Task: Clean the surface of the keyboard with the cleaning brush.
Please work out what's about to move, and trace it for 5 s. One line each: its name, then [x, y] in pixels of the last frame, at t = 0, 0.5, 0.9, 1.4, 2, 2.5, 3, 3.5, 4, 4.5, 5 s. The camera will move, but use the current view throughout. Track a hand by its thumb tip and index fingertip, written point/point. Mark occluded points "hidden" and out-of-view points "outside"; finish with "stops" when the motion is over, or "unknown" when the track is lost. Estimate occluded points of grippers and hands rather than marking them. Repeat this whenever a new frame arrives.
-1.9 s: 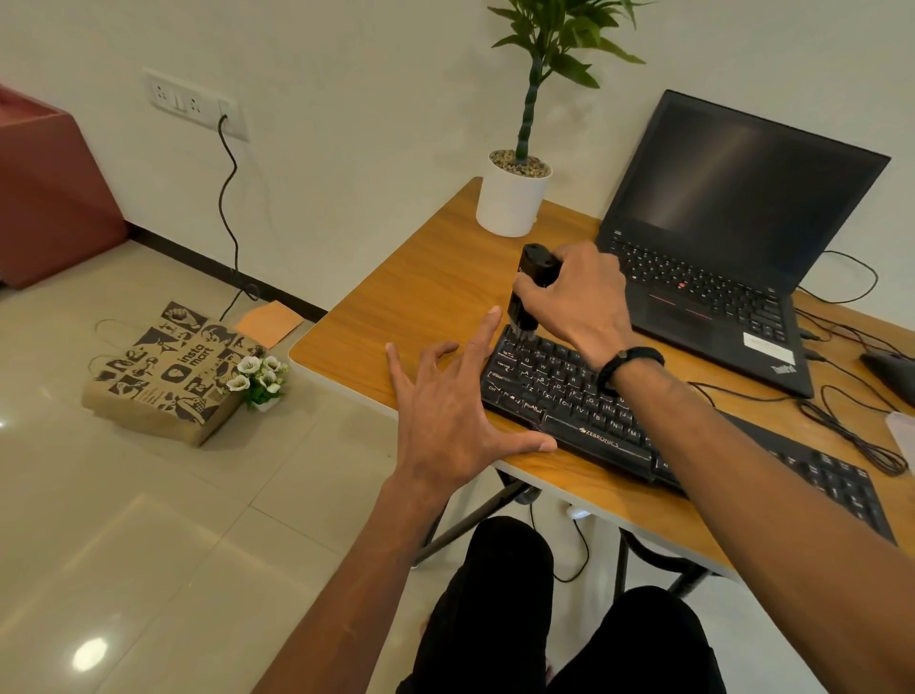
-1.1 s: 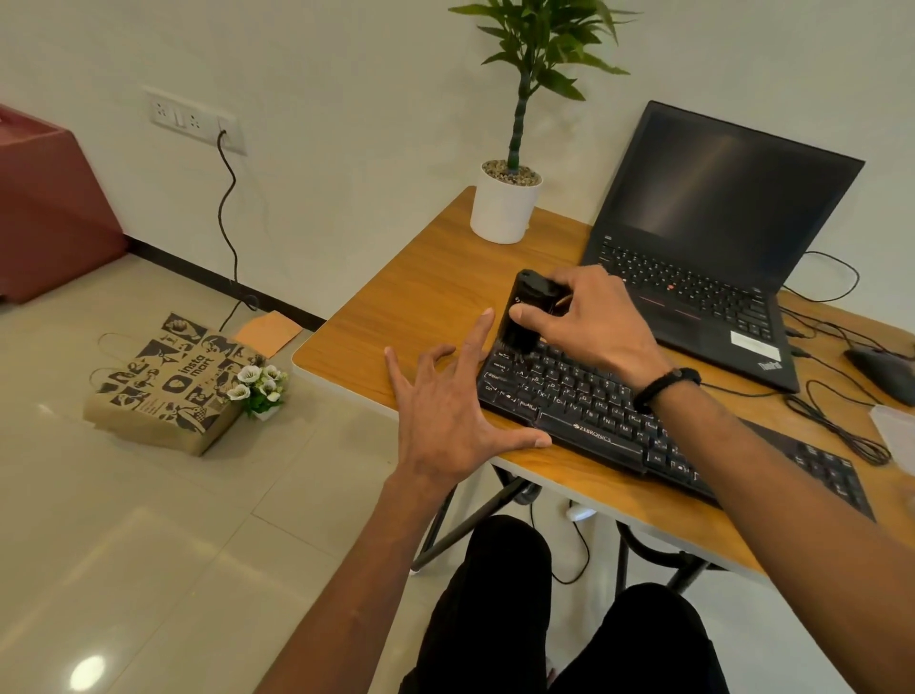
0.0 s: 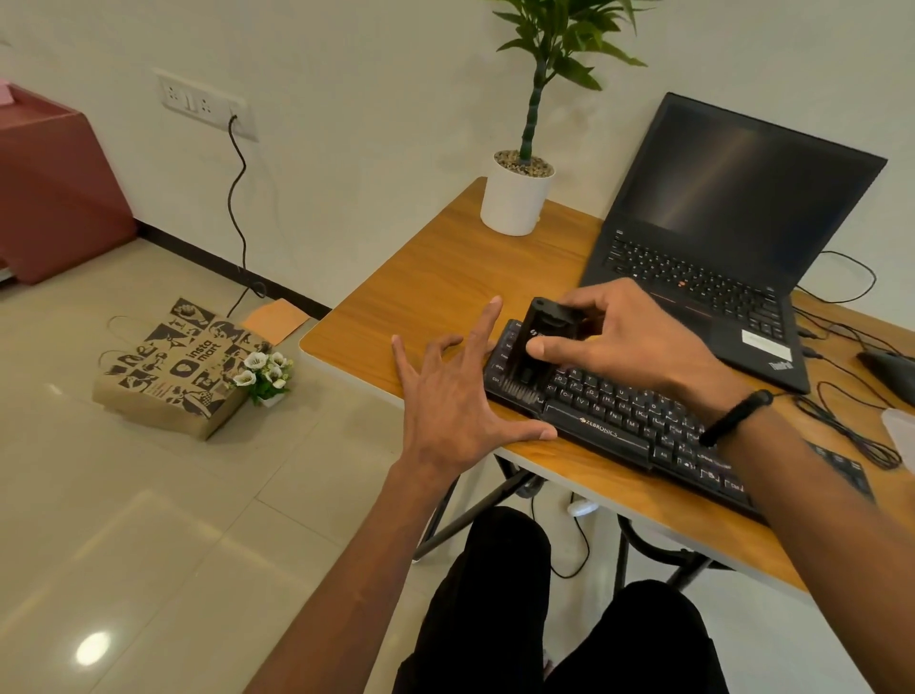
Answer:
black cleaning brush: [540, 341] [566, 327] [580, 328] [565, 334] [598, 329] [561, 305] [689, 367] [762, 394] [564, 327] [605, 354] [784, 429]
left hand: [562, 426]/[486, 293] [561, 424]/[487, 294] [561, 426]/[487, 294] [562, 426]/[488, 294] [576, 428]/[506, 293] [588, 435]/[514, 288] [589, 436]/[521, 290] [589, 435]/[518, 288] stops
right hand: [532, 343]/[540, 332] [559, 329]/[569, 312] [570, 335]/[582, 313] [559, 339]/[569, 328] [591, 323]/[608, 322] [554, 305]/[567, 288] [681, 367]/[691, 332] [750, 395]/[754, 368] [553, 324]/[562, 299] [596, 350]/[602, 324] [756, 423]/[753, 386]

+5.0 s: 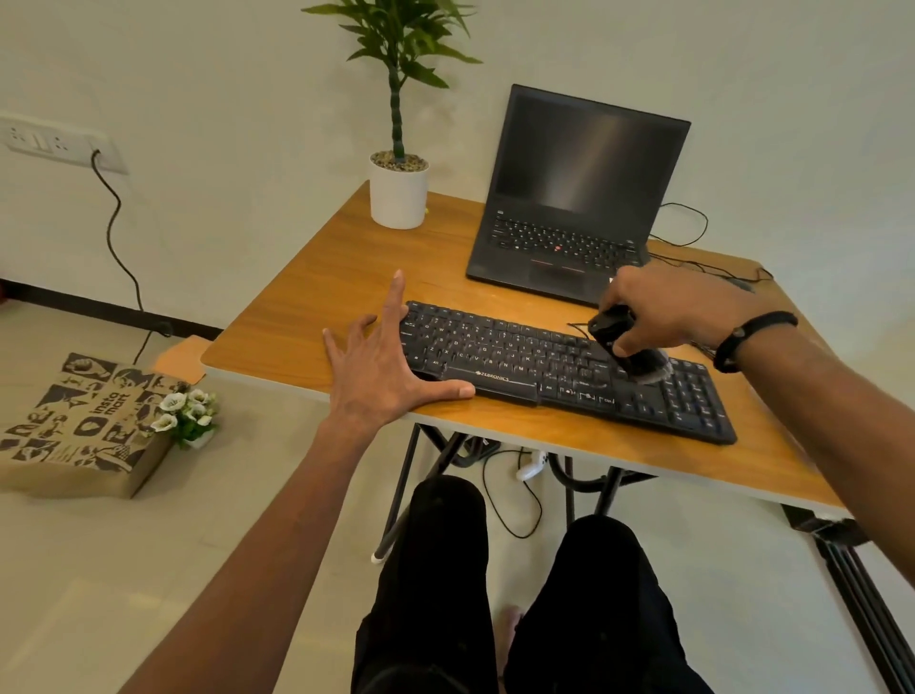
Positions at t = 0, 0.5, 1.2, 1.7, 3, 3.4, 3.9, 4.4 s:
black cleaning brush: [629, 345] [438, 300] [628, 360] [544, 349] [430, 319] [461, 324] [441, 335] [446, 335]
right hand: [607, 345]/[603, 316] [427, 308]/[441, 271] [617, 365]/[622, 328] [533, 354]/[540, 314] [418, 324]/[439, 288] [444, 318]/[474, 293] [421, 323]/[454, 299] [424, 317]/[454, 296]

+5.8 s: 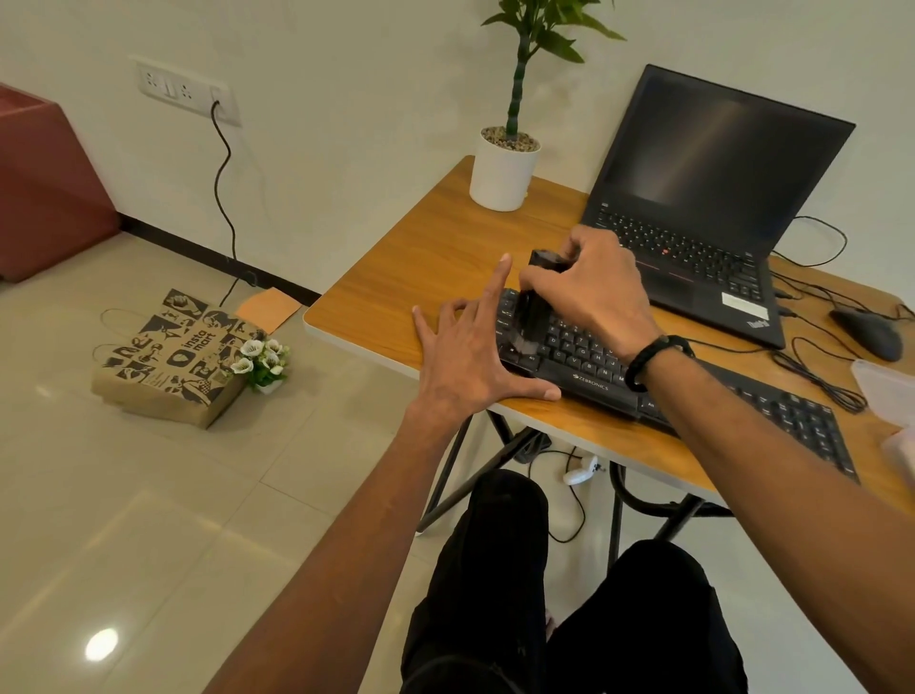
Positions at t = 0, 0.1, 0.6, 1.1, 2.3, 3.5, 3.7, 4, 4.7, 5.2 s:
black cleaning brush: [536, 301] [538, 313] [529, 301] [517, 296] [567, 292] [735, 382] [816, 414] [910, 433] [761, 361] [748, 365]
left hand: [565, 389]/[497, 254] [564, 388]/[497, 252] [564, 388]/[494, 250] [563, 386]/[491, 249] [573, 387]/[503, 253] [676, 432]/[643, 293] [706, 441]/[681, 301] [722, 447]/[687, 310] stops
right hand: [519, 272]/[557, 275] [516, 282]/[553, 285] [511, 268]/[544, 274] [504, 273]/[542, 276] [557, 301]/[581, 277] [720, 360]/[756, 366] [798, 393]/[844, 401] [877, 413]/outside [740, 351]/[775, 342] [742, 356]/[763, 349]

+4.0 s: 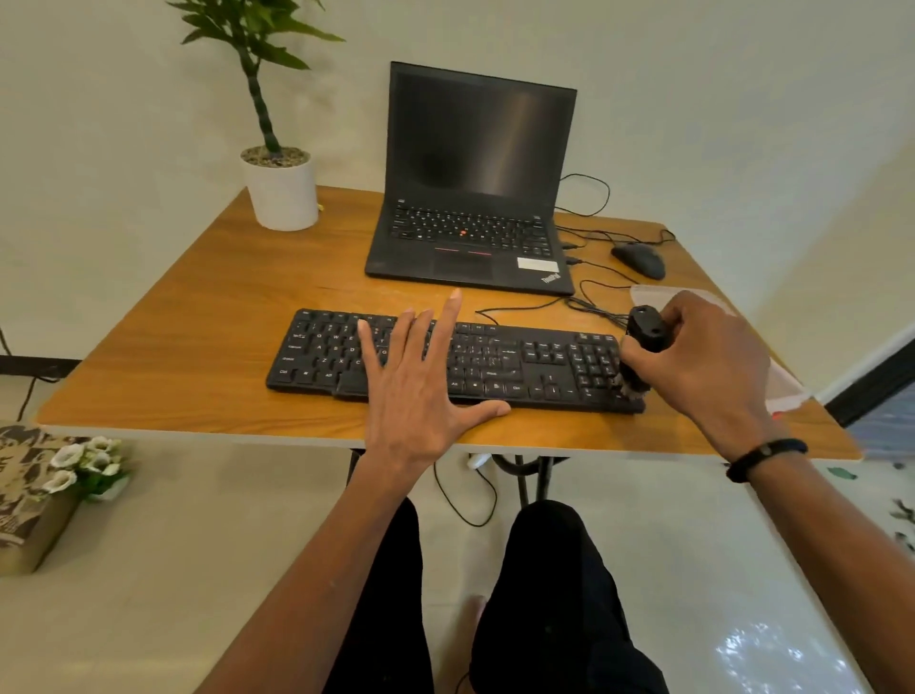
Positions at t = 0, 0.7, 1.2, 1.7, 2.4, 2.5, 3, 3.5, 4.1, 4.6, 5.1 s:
black cleaning brush: [642, 343] [524, 317] [517, 324] [503, 351] [506, 295] [494, 320] [488, 314] [472, 305] [468, 289] [444, 300] [413, 318]
left hand: [516, 405]/[449, 290] [513, 404]/[448, 292] [514, 403]/[448, 290] [511, 403]/[444, 289] [511, 404]/[444, 291] [511, 404]/[444, 291] [510, 402]/[438, 287] [509, 403]/[437, 286] [506, 406]/[432, 284] [438, 398]/[331, 288] [398, 393]/[276, 293]
right hand: [616, 335]/[654, 328] [504, 314]/[531, 297] [507, 318]/[527, 305] [488, 327]/[511, 324] [494, 283]/[518, 273] [488, 299]/[509, 297] [480, 299]/[497, 292] [464, 288]/[484, 285] [452, 282]/[472, 271] [436, 293]/[452, 280] [408, 318]/[419, 296]

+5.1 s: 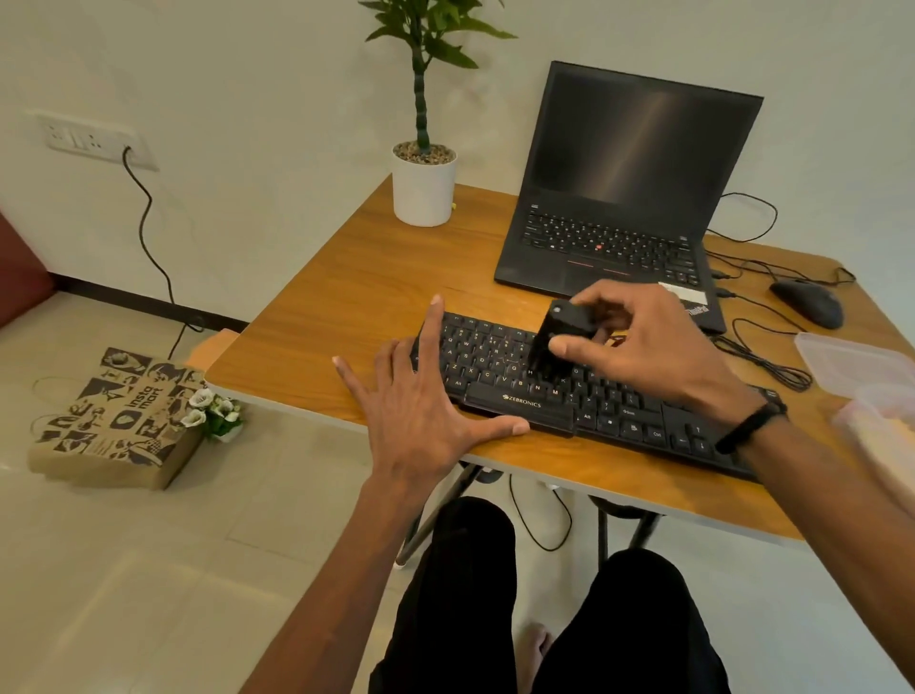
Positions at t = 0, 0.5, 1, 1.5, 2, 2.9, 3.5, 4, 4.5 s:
black cleaning brush: [559, 341] [551, 317] [543, 322] [503, 319] [514, 313] [469, 298] [651, 373] [776, 410] [728, 347]
left hand: [532, 418]/[427, 295] [528, 418]/[423, 296] [529, 420]/[423, 295] [528, 420]/[420, 295] [528, 419]/[420, 297] [525, 417]/[413, 295] [529, 410]/[423, 292] [540, 417]/[443, 300] [577, 440]/[484, 324]
right hand: [557, 341]/[568, 318] [545, 309]/[560, 293] [526, 310]/[552, 302] [486, 314]/[505, 294] [490, 306]/[511, 287] [458, 306]/[473, 284] [639, 355]/[664, 364] [749, 402]/[787, 393] [712, 335]/[739, 338]

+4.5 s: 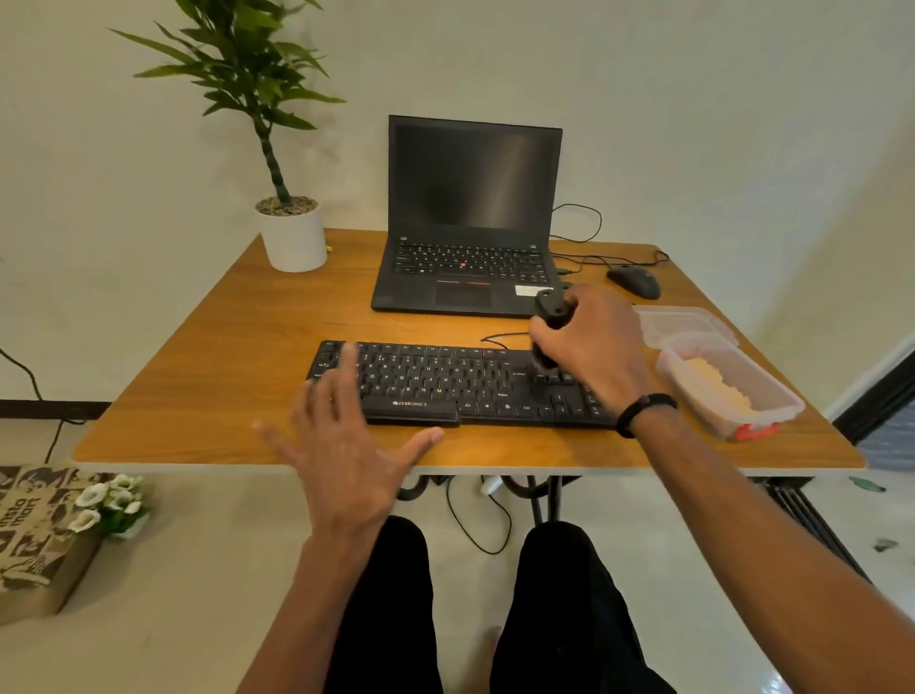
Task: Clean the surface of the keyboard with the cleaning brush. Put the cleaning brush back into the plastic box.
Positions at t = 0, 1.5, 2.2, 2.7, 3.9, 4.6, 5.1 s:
black cleaning brush: [548, 326] [569, 348] [467, 371] [265, 376] stops
left hand: [443, 429]/[344, 346] [537, 372]/[502, 345] [451, 359]/[443, 363] [255, 380]/[240, 375] [287, 355]/[269, 348] [688, 334]/[673, 314] [714, 380]/[702, 362]
right hand: [533, 319]/[555, 318] [592, 341]/[585, 346] [476, 403]/[484, 394] [264, 402]/[289, 383] [290, 380]/[300, 362] [715, 329]/[725, 329] [703, 387]/[718, 373]

